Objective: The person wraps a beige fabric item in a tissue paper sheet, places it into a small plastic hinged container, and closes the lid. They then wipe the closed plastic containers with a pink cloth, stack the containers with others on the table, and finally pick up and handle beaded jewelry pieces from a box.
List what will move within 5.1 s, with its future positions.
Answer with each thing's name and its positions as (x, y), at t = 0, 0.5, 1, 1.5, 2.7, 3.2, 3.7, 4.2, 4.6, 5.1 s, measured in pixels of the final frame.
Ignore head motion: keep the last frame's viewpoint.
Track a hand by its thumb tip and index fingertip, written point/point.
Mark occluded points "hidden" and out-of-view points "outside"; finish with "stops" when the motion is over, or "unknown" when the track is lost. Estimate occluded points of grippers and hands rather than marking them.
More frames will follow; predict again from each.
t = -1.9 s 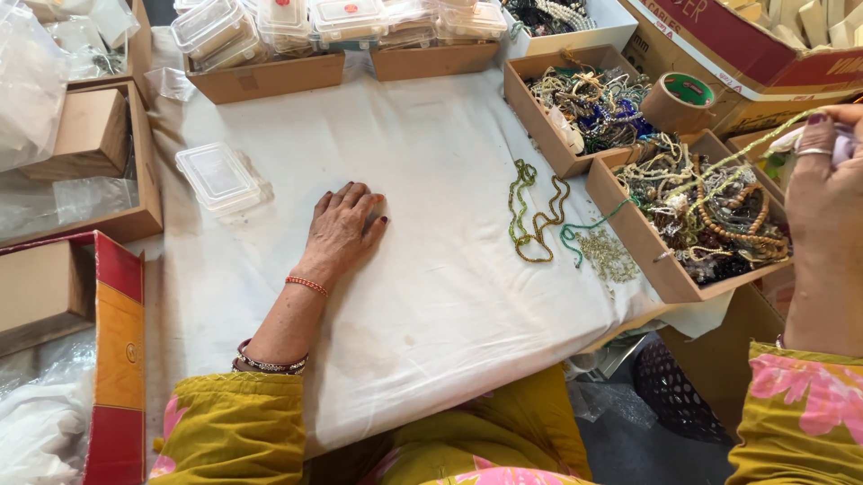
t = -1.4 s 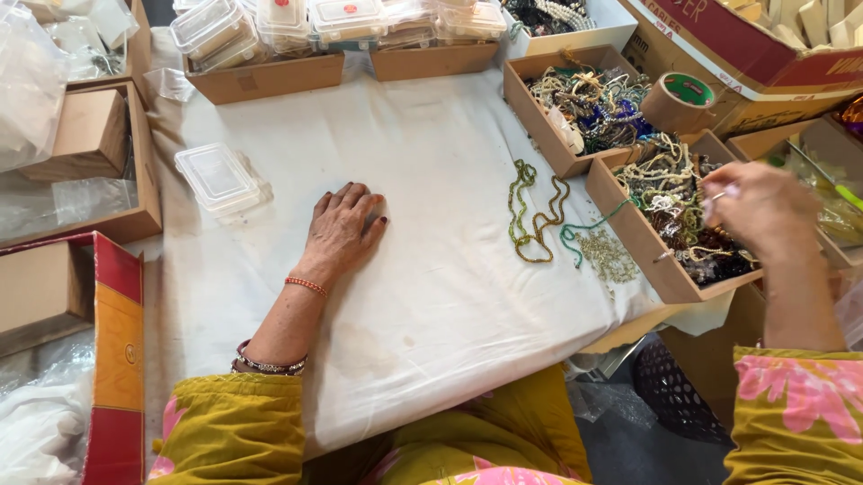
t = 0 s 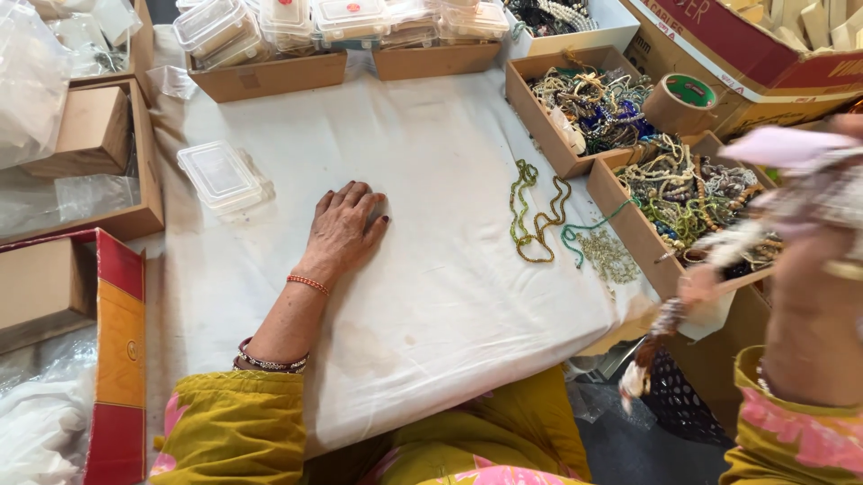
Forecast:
pink cloth: (789, 151) (652, 160) (694, 219) (726, 203) (778, 162) (721, 157) (675, 218) (745, 170) (847, 173) (728, 152)
thin yellow-green bead strand: (673, 217) (673, 217) (673, 217) (673, 217) (690, 183) (531, 204) stops
brown and white bead bunch: (694, 290) (561, 192) stops
thick olive-green bead strand: hidden hidden hidden hidden hidden hidden (657, 214) (694, 182) (755, 188) (633, 179)
right hand: (842, 181)/(852, 166) (643, 148)/(646, 134) (677, 223)/(693, 213) (709, 205)/(709, 200) (782, 128)/(781, 118) (713, 132)/(710, 141) (651, 224)/(657, 203) (734, 154)/(738, 154) outside/(827, 175) (707, 122)/(709, 116)

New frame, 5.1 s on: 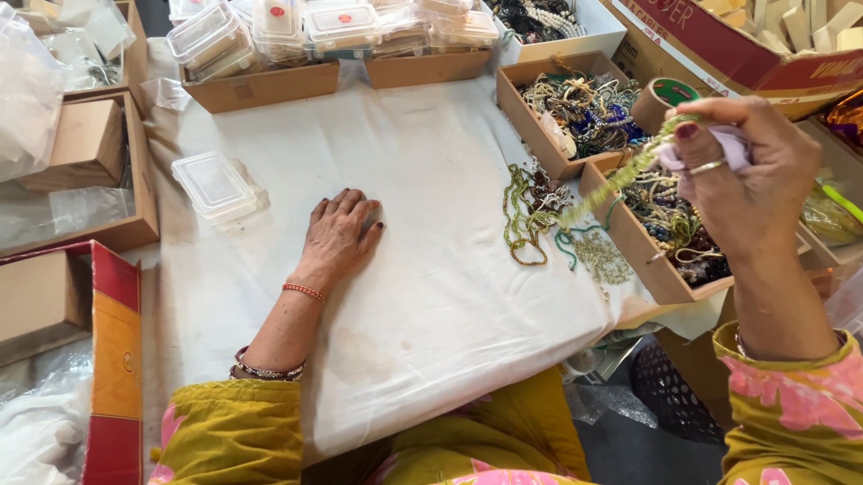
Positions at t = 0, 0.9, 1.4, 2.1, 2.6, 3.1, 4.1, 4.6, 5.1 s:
pink cloth: (708, 151) (689, 230) (692, 213) (795, 147) (704, 170) (699, 194) (675, 157) (699, 179) (701, 209)
thick olive-green bead strand: (618, 179) (521, 212) stops
blue bead strand: hidden hidden (661, 218) (710, 167) (637, 203) stops
beige bead strand: hidden hidden hidden hidden hidden (694, 226) (592, 179) (532, 240) (532, 240)
right hand: (686, 122)/(689, 116) (664, 224)/(669, 215) (672, 210)/(678, 207) (790, 113)/(791, 113) (701, 141)/(702, 140) (677, 202)/(683, 197) (666, 121)/(667, 116) (687, 155)/(692, 155) (680, 209)/(690, 205)

